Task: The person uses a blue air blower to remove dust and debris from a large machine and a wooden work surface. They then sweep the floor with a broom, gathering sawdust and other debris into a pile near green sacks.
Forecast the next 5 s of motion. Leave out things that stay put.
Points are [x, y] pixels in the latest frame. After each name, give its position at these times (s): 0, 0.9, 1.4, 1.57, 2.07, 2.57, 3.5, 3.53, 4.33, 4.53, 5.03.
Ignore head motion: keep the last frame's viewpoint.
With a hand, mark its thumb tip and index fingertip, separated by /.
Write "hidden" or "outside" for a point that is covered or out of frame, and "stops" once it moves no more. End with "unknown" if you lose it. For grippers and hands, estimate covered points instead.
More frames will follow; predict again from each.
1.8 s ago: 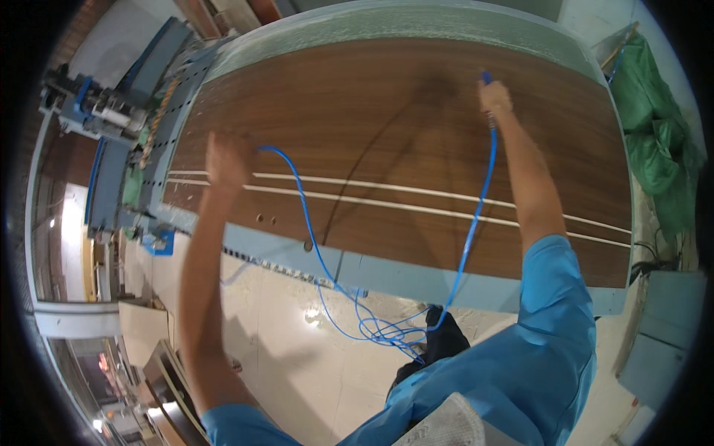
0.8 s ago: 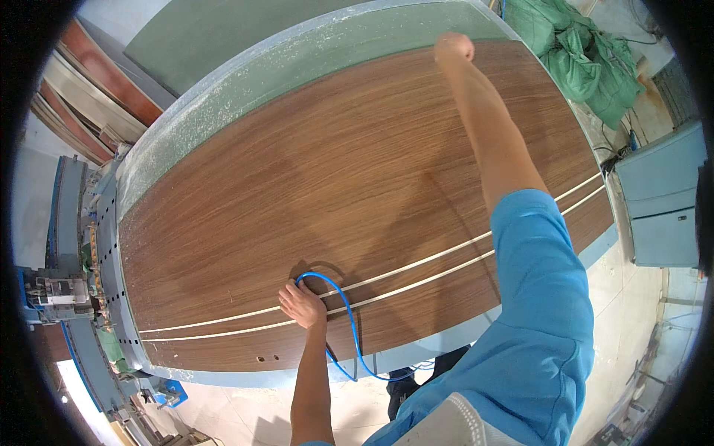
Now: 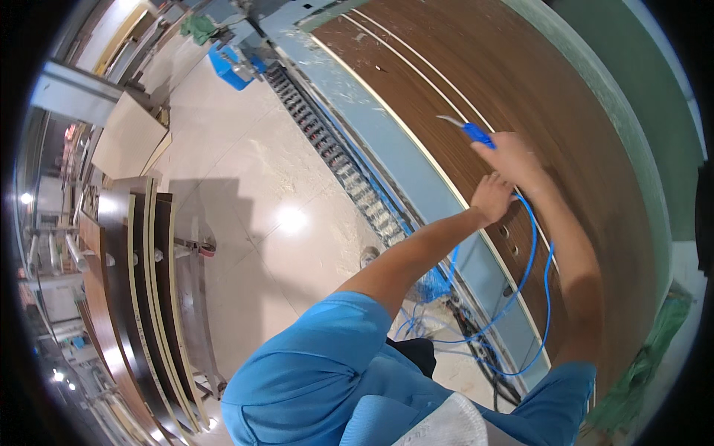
blue air blower gun: [477, 134] [315, 37] outside outside outside outside outside [507, 1] outside [528, 15] [621, 147]
blue air hose: [469, 338] [401, 230] [375, 139] [383, 125] [402, 106] [404, 91] [422, 100] [423, 101] [430, 95] [422, 101] [400, 113]
left hand: [515, 198]/[514, 183] [467, 140]/[470, 126] [423, 55]/[420, 53] [422, 48]/[414, 44] [419, 47]/[412, 45] [417, 48]/[412, 45] [409, 51]/[408, 39] [409, 51]/[408, 39] [411, 52]/[410, 38] [412, 50]/[410, 37] [412, 39]/[410, 28]
right hand: [480, 146]/[496, 153] [317, 41]/[332, 43] [367, 1]/[372, 5] outside outside outside outside/[505, 8] [503, 1]/[510, 11] outside/[507, 1] [525, 15]/[530, 25] [613, 138]/[606, 153]

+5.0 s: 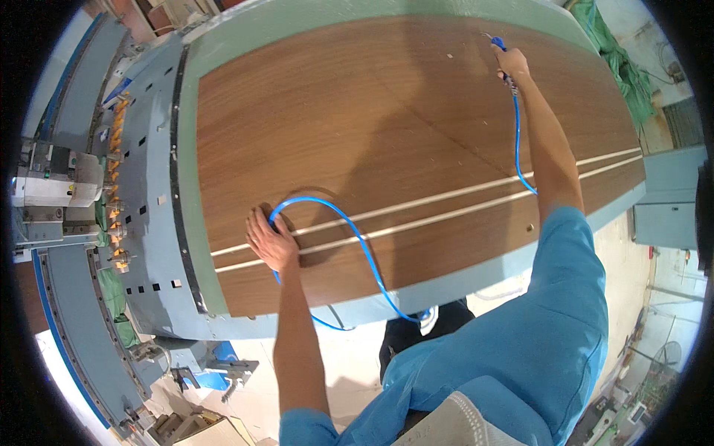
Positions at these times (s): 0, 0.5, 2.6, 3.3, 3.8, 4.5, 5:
blue air blower gun: [499, 45] [581, 147] hidden hidden hidden [185, 183] [172, 130]
blue air hose: [385, 292] [447, 304] [462, 279] [496, 311] [477, 352] [377, 364] [311, 253]
left hand: [277, 217]/[258, 208] [332, 206]/[323, 192] [430, 103]/[425, 95] [421, 334]/[415, 328] [567, 358]/[568, 349] [247, 187]/[234, 176] [242, 182]/[225, 168]
right hand: [486, 46]/[492, 63] [571, 158]/[573, 171] unknown

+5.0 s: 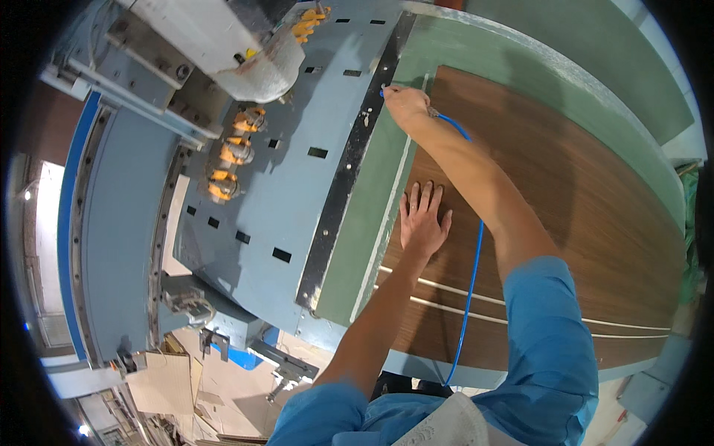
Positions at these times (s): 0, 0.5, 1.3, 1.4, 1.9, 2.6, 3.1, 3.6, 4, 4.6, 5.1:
blue air blower gun: [384, 93] [425, 28] [585, 99] [587, 99] [589, 98] [613, 219] [634, 371] [642, 344] [649, 252] [656, 180] [682, 242]
blue air hose: [466, 312] [470, 294] [485, 304] [489, 303] [487, 289] [527, 353] [499, 408] [542, 424] [564, 398] [648, 237] [662, 282]
left hand: [448, 212]/[437, 186] [448, 217]/[437, 192] [437, 218]/[430, 191] [436, 217]/[430, 191] [431, 215]/[428, 189] [432, 204]/[422, 181] [447, 268]/[448, 243] [551, 320]/[561, 302] [615, 294]/[621, 275] [616, 287]/[622, 268] [614, 287]/[620, 269]
right hand: [403, 108]/[397, 90] [434, 41]/[436, 31] [585, 107]/[587, 107] [587, 108]/[588, 107] [585, 108]/[589, 108] [611, 223]/[608, 229] [633, 368]/[640, 367] [635, 358]/[637, 354] [646, 265]/[647, 261] [656, 192]/[655, 186] [678, 249]/[680, 249]

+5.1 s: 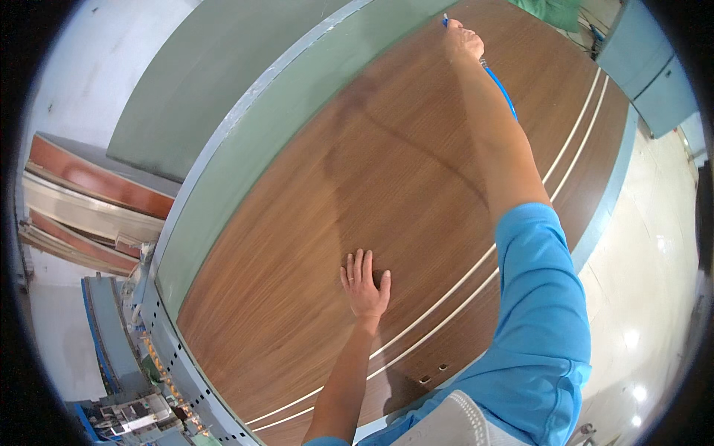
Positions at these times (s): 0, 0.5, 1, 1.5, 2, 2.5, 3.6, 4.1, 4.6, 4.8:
blue air blower gun: [445, 21] [595, 116] [606, 307] [503, 386] [442, 381] [503, 359] hidden hidden [463, 404] [463, 404]
blue air hose: [501, 89] [529, 330] [516, 379] [478, 426] [509, 407] [504, 365] hidden [514, 354] stops
left hand: [388, 272]/[368, 252] [382, 264]/[364, 246] [456, 337]/[451, 317] outside outside [509, 381]/[504, 386] [651, 376]/[650, 373] [606, 347]/[602, 348] [682, 277]/[679, 276] [684, 253]/[681, 252]
right hand: [454, 35]/[458, 27] [593, 123]/[595, 122] [600, 347]/[605, 330] [490, 441]/[480, 434] outside/[456, 436] [545, 445]/[542, 444] [580, 431]/[577, 431] [660, 358]/[657, 358] [661, 327]/[660, 328] [663, 311]/[662, 313]

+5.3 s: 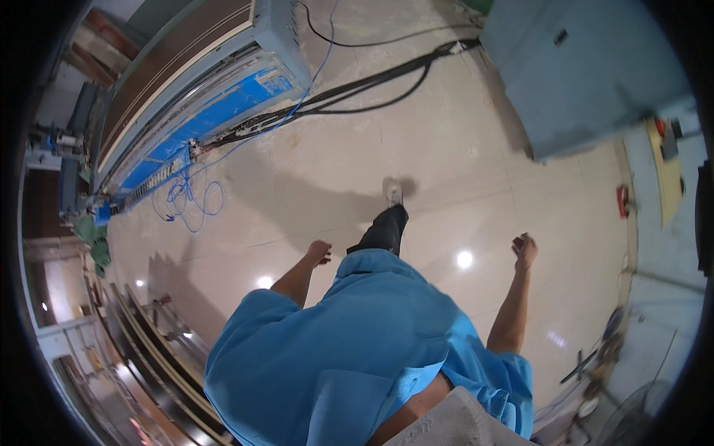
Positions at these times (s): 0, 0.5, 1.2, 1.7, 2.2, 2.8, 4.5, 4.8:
left hand: [332, 243]/[330, 245] [384, 97]/[384, 104] [360, 61]/[362, 70] outside outside outside outside outside
right hand: [523, 236]/[518, 236] [471, 210]/[468, 215] [464, 6]/[465, 10] [447, 15]/[448, 20] outside outside outside unknown

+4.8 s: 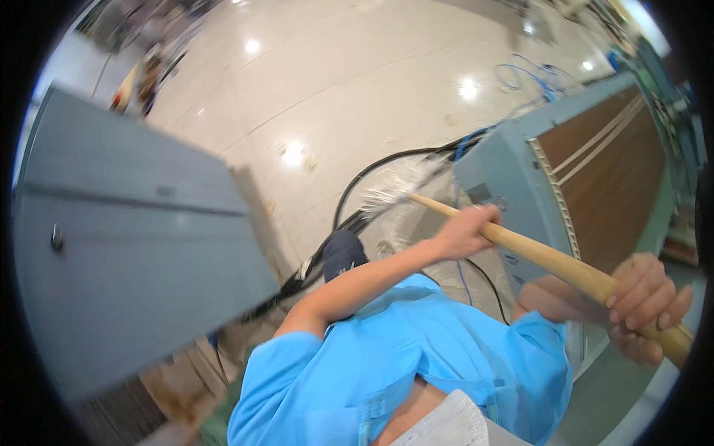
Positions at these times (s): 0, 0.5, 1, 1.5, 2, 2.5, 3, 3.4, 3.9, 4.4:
bamboo-handled broom: [496, 234] [397, 135] [410, 74] [360, 29] [453, 7] outside outside outside outside [516, 13]
left hand: [493, 243]/[494, 224] [385, 85]/[387, 76] [402, 23]/[404, 21] [366, 0]/outside outside outside outside outside outside outside
right hand: [636, 373]/[655, 320] [502, 9]/[501, 19] outside outside outside outside outside outside outside outside

